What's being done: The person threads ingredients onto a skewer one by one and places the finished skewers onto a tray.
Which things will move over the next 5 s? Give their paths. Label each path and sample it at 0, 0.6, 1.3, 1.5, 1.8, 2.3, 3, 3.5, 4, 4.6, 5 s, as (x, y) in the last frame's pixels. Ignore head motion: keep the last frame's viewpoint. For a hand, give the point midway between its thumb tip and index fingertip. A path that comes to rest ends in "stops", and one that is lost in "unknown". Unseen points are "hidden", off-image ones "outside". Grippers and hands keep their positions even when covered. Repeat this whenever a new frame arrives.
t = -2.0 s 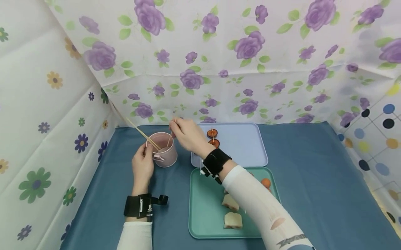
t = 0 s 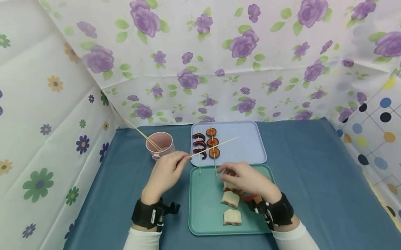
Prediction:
wooden skewer: (214, 147) (207, 144) (206, 143) (205, 144) (206, 144) (210, 146) (222, 152) (222, 152) (221, 152) (235, 157) (235, 157)
small bread slice: (232, 217) (230, 218) (228, 218) (228, 218) (227, 216) (243, 144) (252, 140) (251, 141) (248, 142) (217, 162) (216, 162)
left hand: (189, 158) (184, 156) (182, 156) (182, 156) (182, 156) (184, 157) (191, 163) (192, 163) (191, 162) (207, 168) (206, 168)
right hand: (216, 173) (228, 210) (227, 212) (229, 213) (222, 213) (239, 144) (250, 137) (249, 138) (242, 139) (211, 161) (209, 159)

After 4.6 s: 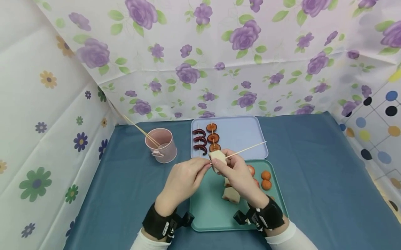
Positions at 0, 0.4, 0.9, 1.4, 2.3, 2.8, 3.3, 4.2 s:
wooden skewer: (236, 153) (236, 153) (234, 153) (227, 149) (224, 145) stops
small bread slice: (217, 159) (217, 159) (214, 159) (210, 156) (204, 154) stops
left hand: (208, 165) (206, 165) (204, 164) (199, 162) (195, 160) stops
right hand: (211, 158) (210, 156) (210, 154) (209, 162) (228, 188) (227, 191) (232, 189) (229, 194)

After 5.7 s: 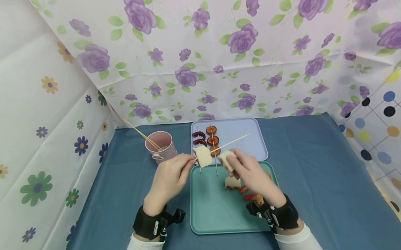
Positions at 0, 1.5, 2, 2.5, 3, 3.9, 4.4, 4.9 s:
wooden skewer: (222, 146) (228, 151) (227, 151) (226, 153) (222, 157) (220, 158) (218, 157) (220, 152)
small bread slice: (203, 156) (207, 160) (206, 160) (208, 161) (210, 162) (210, 163) (207, 161) (202, 159)
small bread slice: (227, 160) (261, 138) (254, 140) (239, 148) (231, 154) (228, 156) (224, 155) (219, 154)
right hand: (222, 156) (257, 134) (249, 137) (233, 147) (223, 155) (220, 158) (222, 152) (231, 155)

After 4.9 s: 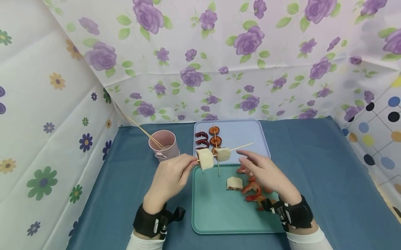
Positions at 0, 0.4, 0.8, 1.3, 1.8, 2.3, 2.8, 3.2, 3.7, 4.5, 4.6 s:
wooden skewer: (224, 152) (224, 151) (225, 152) (224, 151) (223, 152) (224, 151) (230, 152) (231, 153) (233, 153) (232, 158) (233, 158)
small bread slice: (223, 154) (222, 154) (222, 154) (222, 154) (222, 154) (222, 154) (224, 156) (224, 157) (225, 157) (229, 160) (229, 160)
small bread slice: (235, 183) (235, 183) (234, 183) (233, 184) (234, 184) (250, 152) (261, 144) (260, 144) (260, 144) (250, 153) (250, 153)
right hand: (235, 156) (230, 173) (228, 182) (228, 184) (228, 184) (245, 149) (256, 140) (255, 141) (254, 141) (243, 150) (243, 150)

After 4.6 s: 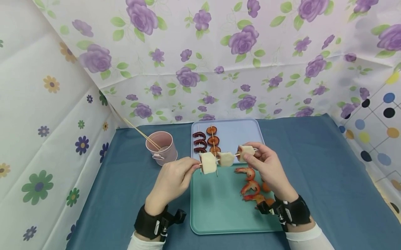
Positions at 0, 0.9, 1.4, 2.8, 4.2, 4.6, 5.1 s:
wooden skewer: (229, 158) (226, 146) (227, 140) (229, 144) stops
small bread slice: (208, 162) (212, 153) (222, 146) (229, 149) (229, 148) stops
small bread slice: (226, 160) (227, 146) (229, 137) (230, 140) (227, 139) stops
small bread slice: (246, 153) (242, 137) (236, 126) (230, 130) (224, 129) stops
left hand: (197, 166) (204, 157) (217, 151) (228, 154) (231, 156) (228, 156) (227, 156)
right hand: (240, 149) (259, 134) (256, 136) (251, 138) (249, 140) stops

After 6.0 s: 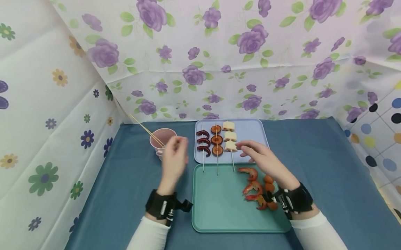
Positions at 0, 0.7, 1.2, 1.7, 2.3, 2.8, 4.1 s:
wooden skewer: (147, 131) (147, 131) (146, 129) (146, 127) (151, 124) (176, 126) (231, 145)
left hand: (185, 140) (145, 135) (150, 144) (152, 141) (150, 137) (144, 132) (201, 158)
right hand: (235, 145) (165, 131) (148, 132) (149, 131) (152, 130) (177, 115) (224, 144)

